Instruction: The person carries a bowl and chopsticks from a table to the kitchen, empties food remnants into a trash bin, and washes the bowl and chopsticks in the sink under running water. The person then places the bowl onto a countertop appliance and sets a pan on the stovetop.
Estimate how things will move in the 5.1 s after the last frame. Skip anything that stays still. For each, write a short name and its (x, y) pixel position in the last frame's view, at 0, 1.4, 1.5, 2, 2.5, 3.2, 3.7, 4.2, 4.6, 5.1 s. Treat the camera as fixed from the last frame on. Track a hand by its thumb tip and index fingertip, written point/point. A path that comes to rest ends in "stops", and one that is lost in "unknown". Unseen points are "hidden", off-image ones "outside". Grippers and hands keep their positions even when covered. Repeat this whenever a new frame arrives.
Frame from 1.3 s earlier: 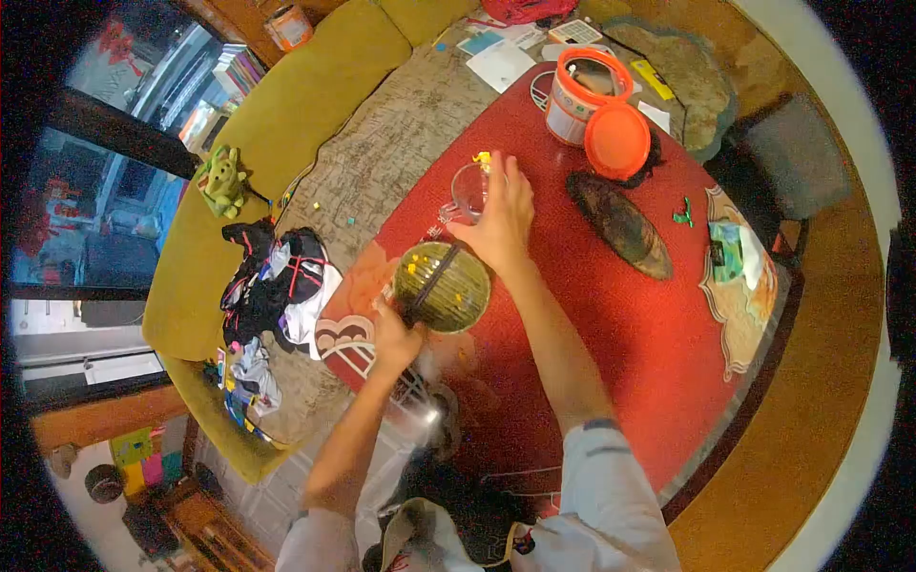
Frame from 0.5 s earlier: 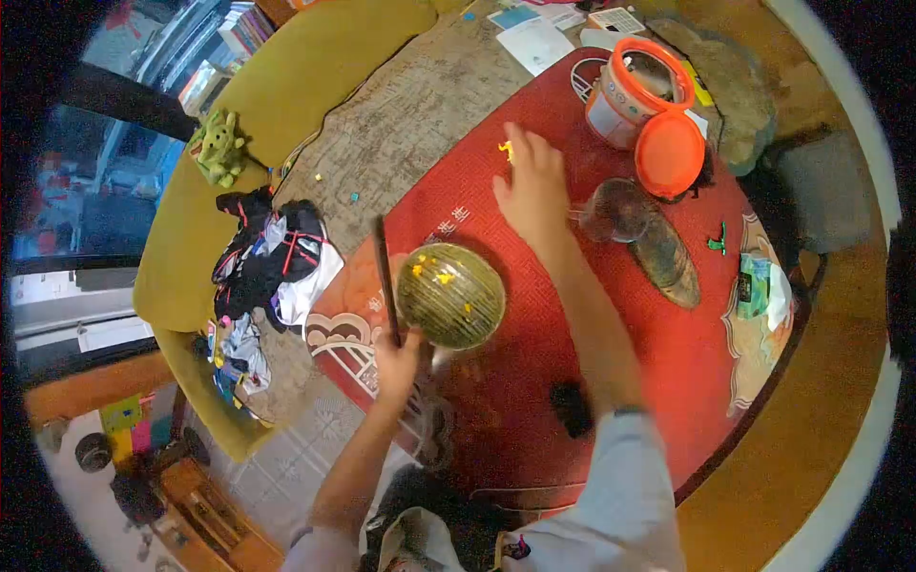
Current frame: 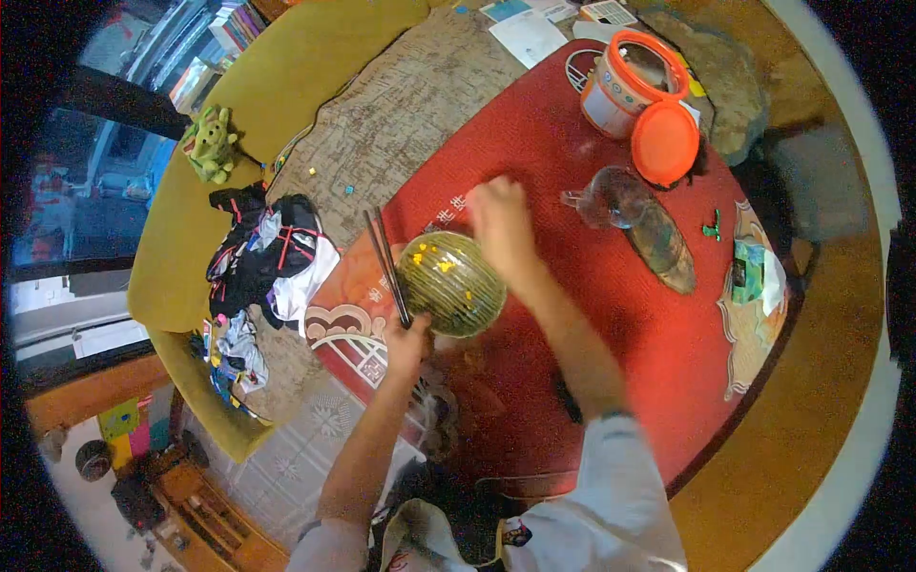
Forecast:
green ribbed glass bowl: (451, 283) (384, 490) (382, 497) (401, 483) (386, 480) (259, 507) (205, 499) (171, 451) (119, 409) (91, 341)
pair of dark chopsticks: (388, 266) (338, 476) (338, 485) (357, 469) (347, 470) (242, 507) (199, 509) (161, 460) (115, 413) (87, 342)
yellow and white egg scraps: hidden (382, 492) (381, 499) (399, 484) (381, 478) (259, 507) (205, 499) (172, 452) (121, 412) (91, 341)
left hand: (426, 314)/(420, 305) (367, 509)/(365, 504) (366, 513)/(362, 509) (382, 497)/(378, 496) (376, 502)/(372, 494) (267, 525)/(263, 518) (212, 513)/(213, 514) (173, 466)/(175, 467) (123, 423)/(124, 421) (92, 351)/(92, 350)
right hand: (478, 205)/(479, 205) (446, 519)/(446, 512) (488, 519)/(492, 513) (472, 455)/(478, 453) (381, 531)/(376, 525) (241, 528)/(239, 527) (178, 508)/(178, 506) (107, 507)/(107, 502) (96, 463)/(97, 461) (93, 329)/(94, 328)

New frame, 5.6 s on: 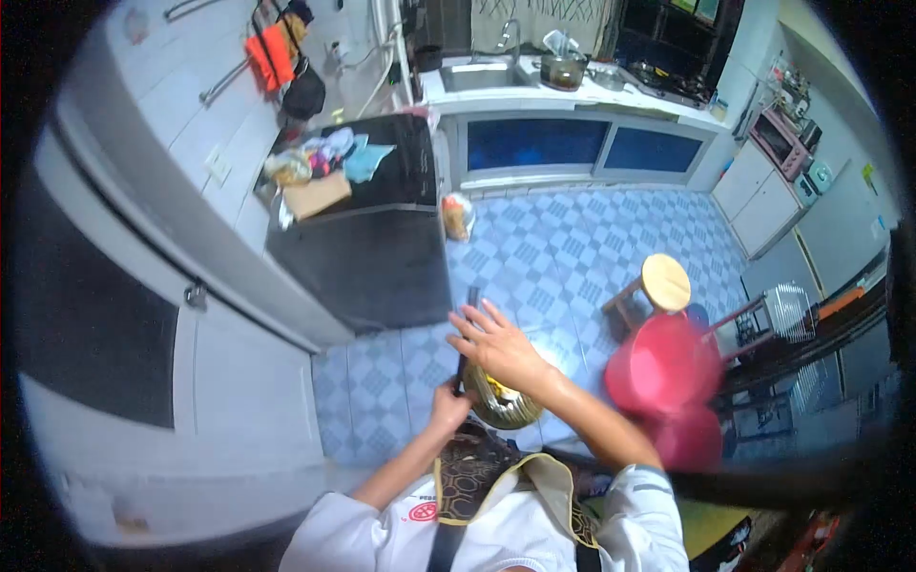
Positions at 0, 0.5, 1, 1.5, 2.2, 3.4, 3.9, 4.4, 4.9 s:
green ribbed glass bowl: (502, 395) (550, 213) (521, 123) (473, 94) (434, 86) (433, 84) (454, 73) (480, 63) (494, 73)
pair of dark chopsticks: (467, 343) (572, 173) (554, 113) (495, 95) (449, 84) (433, 80) (476, 70) (495, 58) (528, 38)
yellow and white egg scraps: (499, 388) (544, 259) (515, 173) (480, 141) hidden hidden (407, 141) (407, 141) hidden
left hand: (471, 390)/(468, 378) (525, 219)/(527, 213) (506, 131)/(504, 130) (464, 108)/(461, 109) (446, 91)/(446, 89) (425, 99)/(411, 90) (410, 105)/(402, 101) (472, 64)/(474, 67) (488, 69)/(487, 75)
right hand: (474, 344)/(460, 332) (586, 171)/(586, 166) (551, 124)/(552, 124) (495, 104)/(494, 105) (456, 89)/(456, 93) (445, 84)/(450, 88) (473, 80)/(470, 81) (496, 63)/(497, 68) (525, 43)/(524, 47)

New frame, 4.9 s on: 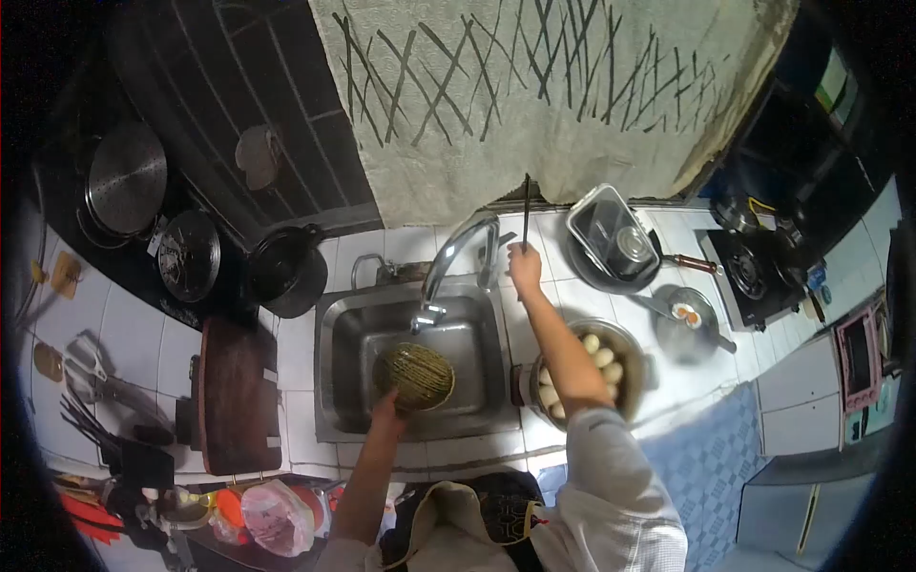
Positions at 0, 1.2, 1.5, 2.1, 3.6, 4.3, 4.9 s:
green ribbed glass bowl: (415, 376) (425, 343) (432, 345) (412, 339) (303, 342) stops
pair of dark chopsticks: (525, 217) (509, 367) (505, 364) (439, 389) (409, 374) (423, 374) (432, 375)
left hand: (395, 385)/(399, 385) (407, 341)/(413, 342) (418, 342)/(418, 346) (399, 344)/(398, 341) (329, 354)/(340, 356) (414, 341)/(424, 341) (436, 359)/(438, 365)
right hand: (514, 245)/(510, 250) (501, 391)/(506, 385) (506, 386)/(513, 387) (405, 336)/(405, 336) (409, 331)/(405, 335) (409, 350)/(409, 361) (419, 369)/(424, 376)

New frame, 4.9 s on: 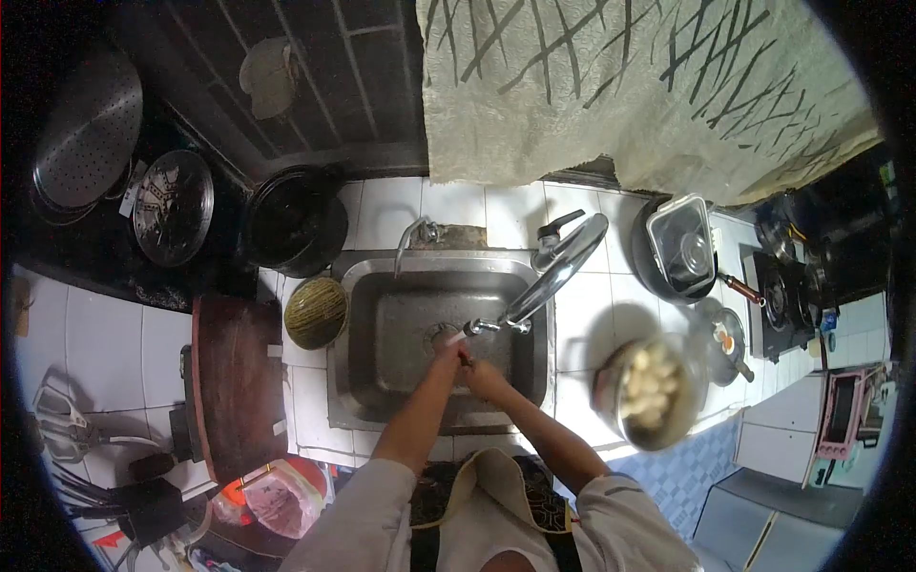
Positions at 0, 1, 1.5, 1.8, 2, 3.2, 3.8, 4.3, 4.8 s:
pair of dark chopsticks: (465, 359) hidden hidden (493, 362) hidden hidden hidden (472, 358) (467, 362)
left hand: (464, 333)/(465, 339) (424, 321)/(447, 313) (451, 310)/(478, 312) (452, 311)/(481, 314) (451, 316)/(480, 319) (440, 324)/(464, 316) (436, 315)/(448, 318) (451, 323)/(458, 328) (437, 321)/(452, 329)
right hand: (462, 366)/(464, 371) (422, 323)/(437, 309) (458, 310)/(463, 304) (486, 335)/(467, 332) (458, 311)/(473, 318) (435, 338)/(457, 326) (454, 339)/(468, 339) (478, 379)/(485, 380) (477, 382)/(481, 390)

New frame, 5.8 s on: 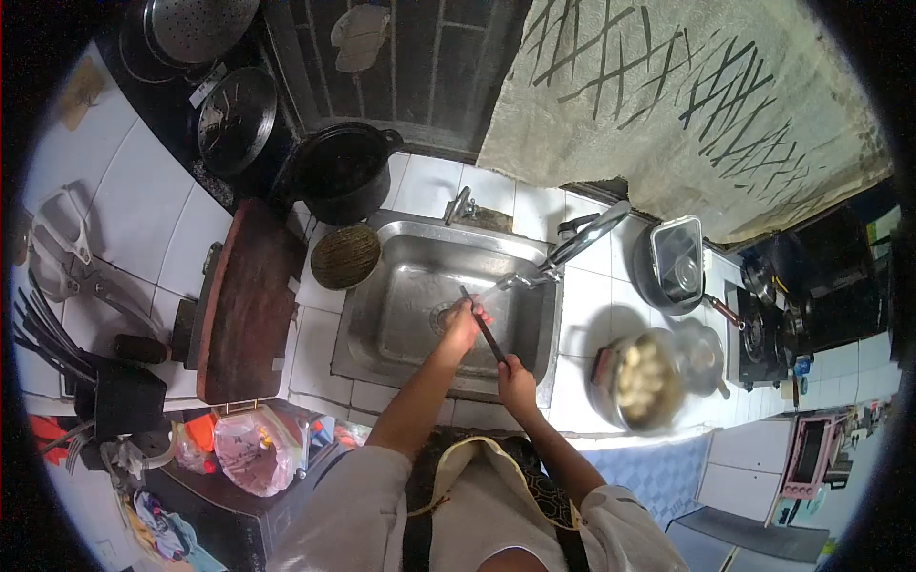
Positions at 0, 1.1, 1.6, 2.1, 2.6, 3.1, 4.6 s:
pair of dark chopsticks: (484, 327) (486, 343) (486, 324) (456, 286) (435, 312) (457, 356) hidden
left hand: (469, 297)/(477, 296) (461, 286)/(462, 297) (462, 285)/(472, 293) (446, 258)/(451, 249) (446, 287)/(456, 266) (456, 364)/(470, 351) (428, 430)/(441, 412)
right hand: (502, 366)/(506, 362) (505, 361)/(497, 365) (504, 337)/(501, 344) (596, 232)/(595, 216) (554, 315)/(559, 309) (471, 364)/(460, 339) (431, 461)/(425, 446)

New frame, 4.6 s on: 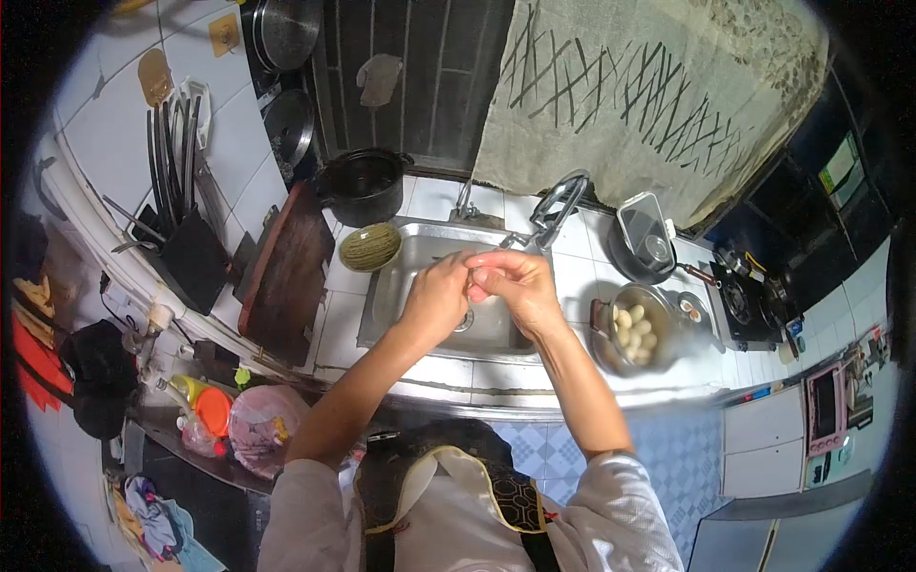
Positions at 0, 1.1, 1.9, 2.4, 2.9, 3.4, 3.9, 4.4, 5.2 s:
pair of dark chopsticks: hidden (432, 249) (407, 288) (461, 287) (502, 244) (512, 266) (479, 321) (488, 320) (502, 316)
faucet lever handle: (551, 209) (551, 209) (551, 209) (551, 209) (551, 209) (551, 209) (574, 214) (561, 205) (559, 203)
left hand: (470, 278)/(479, 258) (470, 277)/(473, 251) (471, 271)/(471, 265) (485, 260)/(497, 273) (498, 254)/(500, 254) (507, 266)/(508, 275) (486, 265)/(490, 273) stops
right hand: (479, 274)/(472, 265) (492, 267)/(481, 257) (495, 257)/(488, 253) (515, 238)/(508, 231) (532, 226)/(525, 226) (531, 257)/(523, 259) (581, 212)/(575, 213) (573, 209)/(569, 208) (489, 266)/(483, 273)

